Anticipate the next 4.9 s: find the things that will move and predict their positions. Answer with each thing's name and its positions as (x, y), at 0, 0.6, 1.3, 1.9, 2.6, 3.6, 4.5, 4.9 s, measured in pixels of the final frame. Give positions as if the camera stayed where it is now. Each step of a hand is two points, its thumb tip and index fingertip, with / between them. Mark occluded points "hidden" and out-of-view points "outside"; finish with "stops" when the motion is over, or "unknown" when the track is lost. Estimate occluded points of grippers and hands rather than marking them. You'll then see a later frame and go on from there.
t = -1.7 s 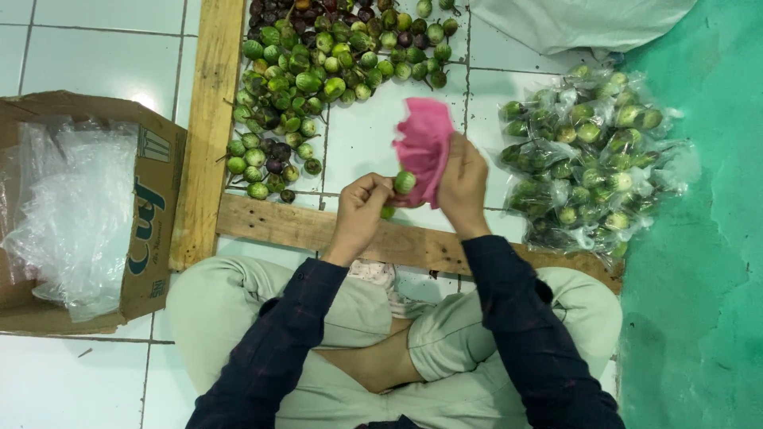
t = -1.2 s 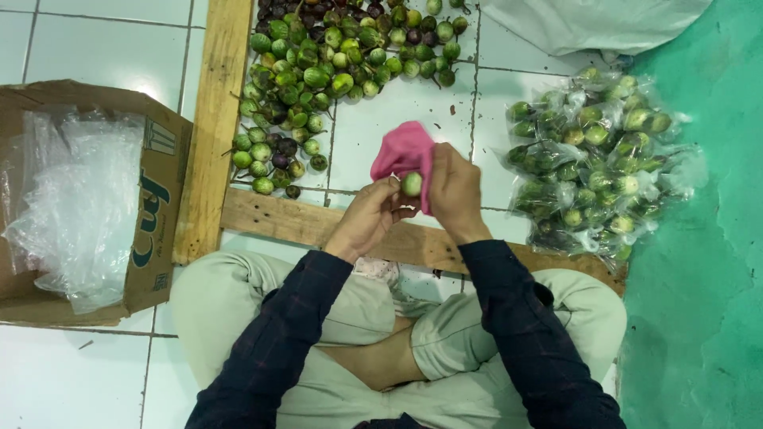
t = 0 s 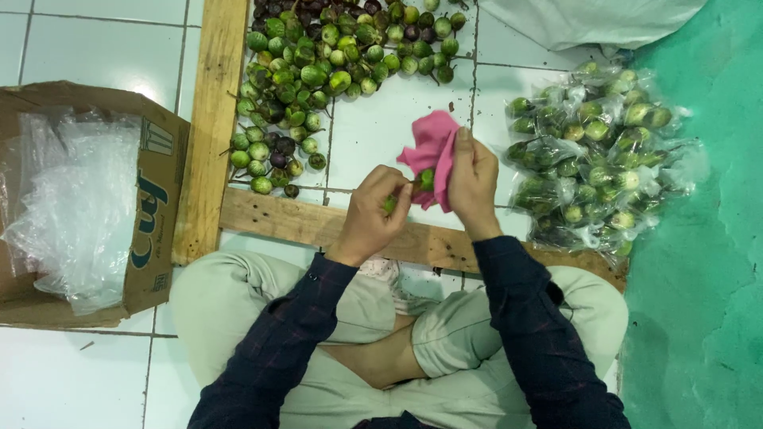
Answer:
pink cloth with yellow trim: (434, 149) (409, 161) (411, 159) (399, 168) (401, 165) (413, 162) (435, 181) (445, 201)
green and white eggplant with brown cap: (426, 180) (390, 176) (395, 183) (391, 185) (385, 179) (368, 201) (404, 165) (404, 165)
left hand: (411, 186)/(412, 191) (387, 181)/(399, 186) (395, 195)/(400, 203) (394, 198)/(398, 196) (391, 188)/(396, 177) (365, 207)/(360, 197) (369, 219)/(361, 195) (364, 235)/(358, 215)
right hand: (459, 130)/(445, 169) (409, 158)/(406, 176) (414, 158)/(410, 179) (396, 179)/(394, 185) (392, 177)/(395, 178) (403, 177)/(405, 176) (427, 191)/(435, 183) (431, 207)/(438, 194)

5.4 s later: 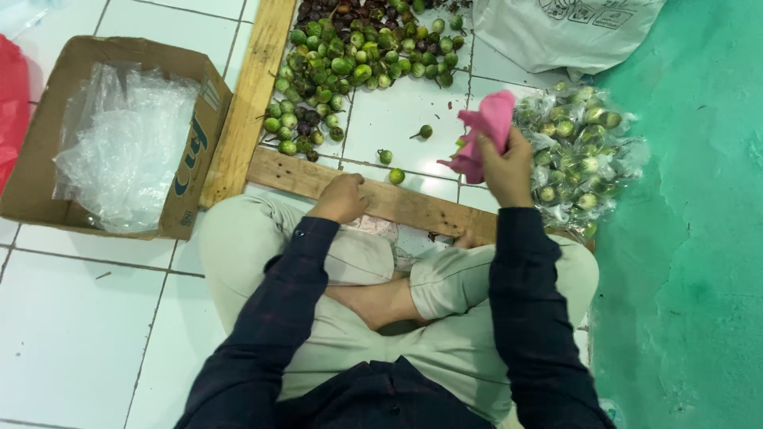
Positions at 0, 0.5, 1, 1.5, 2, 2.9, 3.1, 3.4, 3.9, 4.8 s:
pink cloth with yellow trim: (486, 131) (479, 106) (481, 98) (478, 119) (451, 179) (463, 185) stops
small clear plastic bag: hidden hidden hidden hidden hidden hidden hidden hidden (146, 147) (336, 134)
left hand: (368, 196)/(362, 182) (379, 152)/(375, 139) (426, 131)/(434, 124) (422, 171)/(422, 158) (413, 217)/(410, 207) (188, 159)/(176, 146) (155, 167)/(137, 160) (178, 189)/(174, 186) (135, 169)/(130, 175) (335, 169)/(313, 138)
right hand: (473, 138)/(475, 134) (463, 108)/(468, 105) (475, 96)/(478, 95) (476, 125)/(488, 130) (423, 204)/(441, 202) (234, 166)/(232, 154) (163, 160)/(161, 152) (160, 171)/(179, 168) (152, 121)/(159, 129) (364, 95)/(363, 98)

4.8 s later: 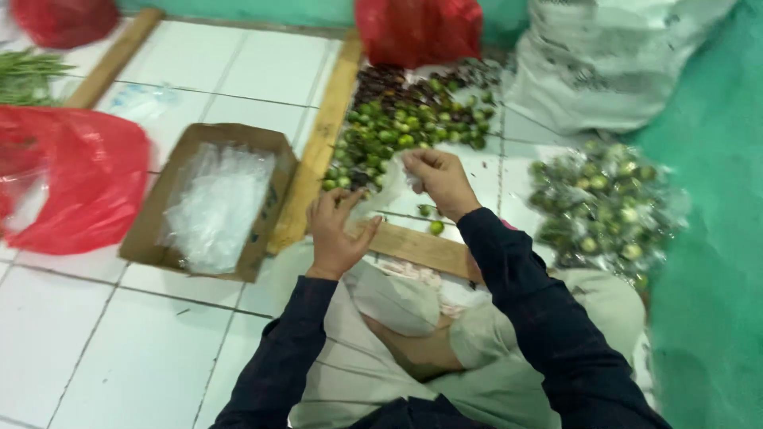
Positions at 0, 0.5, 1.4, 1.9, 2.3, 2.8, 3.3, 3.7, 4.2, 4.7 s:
small green round eggplant: (424, 211) (424, 211) (460, 191) (439, 202) (451, 203) hidden hidden hidden hidden hidden
yellow-green round eggplant: (436, 228) (436, 228) (454, 214) hidden hidden hidden (461, 228) (451, 200) (437, 207) hidden
small clear plastic bag: (381, 191) (432, 171) (418, 167) (441, 178) (442, 177) (441, 177) (447, 202) (441, 205) (440, 205) (436, 200)
left hand: (381, 219)/(363, 194) (408, 179)/(413, 176) (383, 172)/(386, 163) (418, 192)/(416, 181) (437, 197)/(444, 187) (441, 199)/(444, 189) (442, 201)/(447, 194) (433, 201)/(438, 196) (432, 198)/(436, 194) (432, 216)/(431, 178)
right hand: (405, 159)/(404, 161) (440, 184)/(439, 180) (458, 189)/(456, 190) (432, 211)/(429, 198) (445, 214)/(459, 195) (446, 214)/(459, 197) (457, 195)/(453, 207) (450, 213)/(449, 191) (445, 217)/(448, 195) (441, 198)/(442, 207)

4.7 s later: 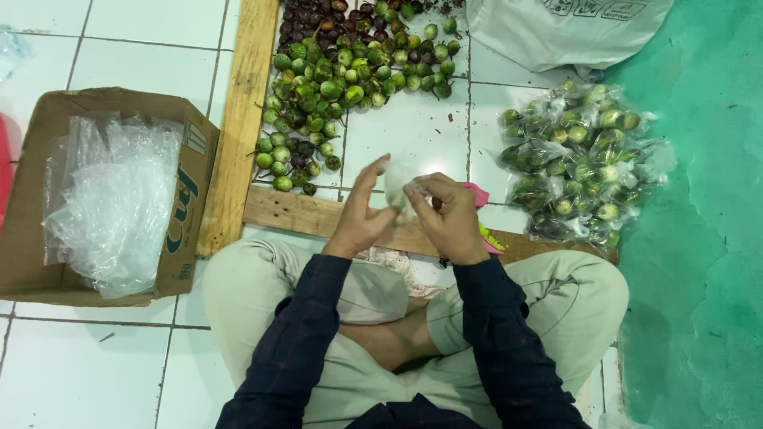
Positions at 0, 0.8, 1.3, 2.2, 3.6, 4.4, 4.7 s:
pink cloth with yellow trim: (476, 200) (476, 200) (476, 200) (476, 200) (476, 200) (443, 204) (428, 221)
small clear plastic bag: (399, 191) (397, 218) (420, 186) (470, 185) hidden hidden hidden
left hand: (396, 210)/(391, 159) (391, 234)/(397, 229) (390, 202)/(399, 199) (460, 188)/(456, 189) (549, 192)/(548, 180) (369, 247)/(369, 233) (376, 243)/(371, 231)
right hand: (406, 191)/(408, 202) (424, 217)/(417, 216) (393, 239)/(383, 244) (485, 201)/(481, 182) (663, 144)/(677, 145) (420, 225)/(436, 217) (420, 208)/(421, 213)

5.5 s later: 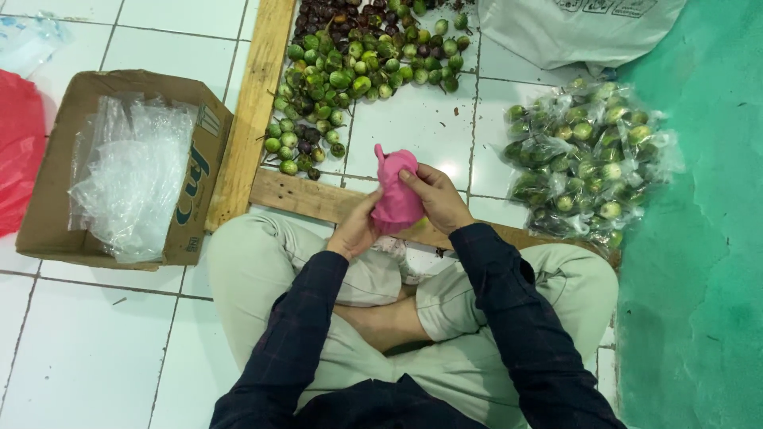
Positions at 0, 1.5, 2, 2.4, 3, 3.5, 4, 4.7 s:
pink cloth with yellow trim: (397, 191) (403, 168) (454, 158) (440, 157) (364, 167) (401, 158) (417, 164) (405, 190)
left hand: (385, 183)/(401, 183) (370, 174)/(373, 179) (400, 206)/(391, 208) (368, 177)/(354, 178) (313, 154)/(324, 137) (347, 147)/(339, 140) (354, 188)/(351, 184) (398, 241)/(393, 206)
right hand: (397, 171)/(393, 166) (459, 121)/(445, 146) (508, 97)/(488, 108) (547, 85)/(505, 89) (421, 154)/(412, 157) (460, 135)/(459, 118) (489, 190)/(477, 176) (426, 223)/(425, 212)

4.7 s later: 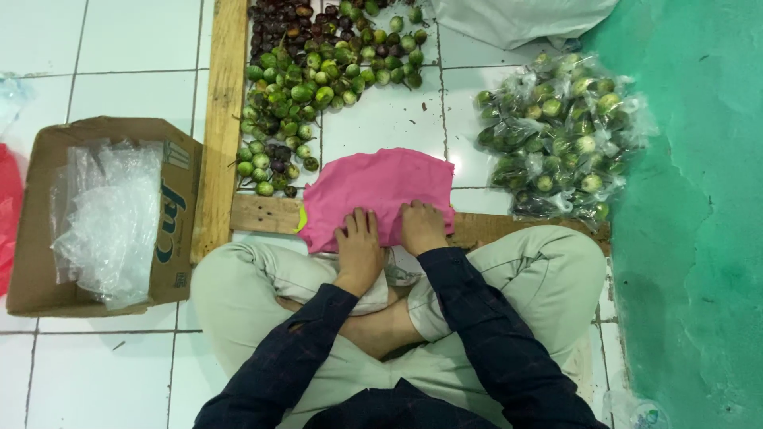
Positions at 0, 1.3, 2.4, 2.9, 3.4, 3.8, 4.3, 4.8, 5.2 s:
pink cloth with yellow trim: (379, 197) (369, 211) (375, 219) (386, 196) (395, 190) (396, 179) (375, 185) (368, 176) (394, 181)
left hand: (381, 247)/(371, 213) (346, 192)/(364, 185) (355, 233)/(364, 197) (257, 128)/(231, 133) (268, 150)/(273, 170) (290, 143)/(271, 139) (385, 208)/(381, 197) (365, 180)/(372, 167) (383, 191)/(397, 184)
right hand: (408, 225)/(406, 214) (395, 172)/(362, 179) (373, 213)/(375, 215) (387, 205)/(387, 192) (395, 197)/(400, 188) (396, 183)/(402, 171) (372, 188)/(369, 180) (361, 194)/(352, 154) (393, 169)/(383, 193)

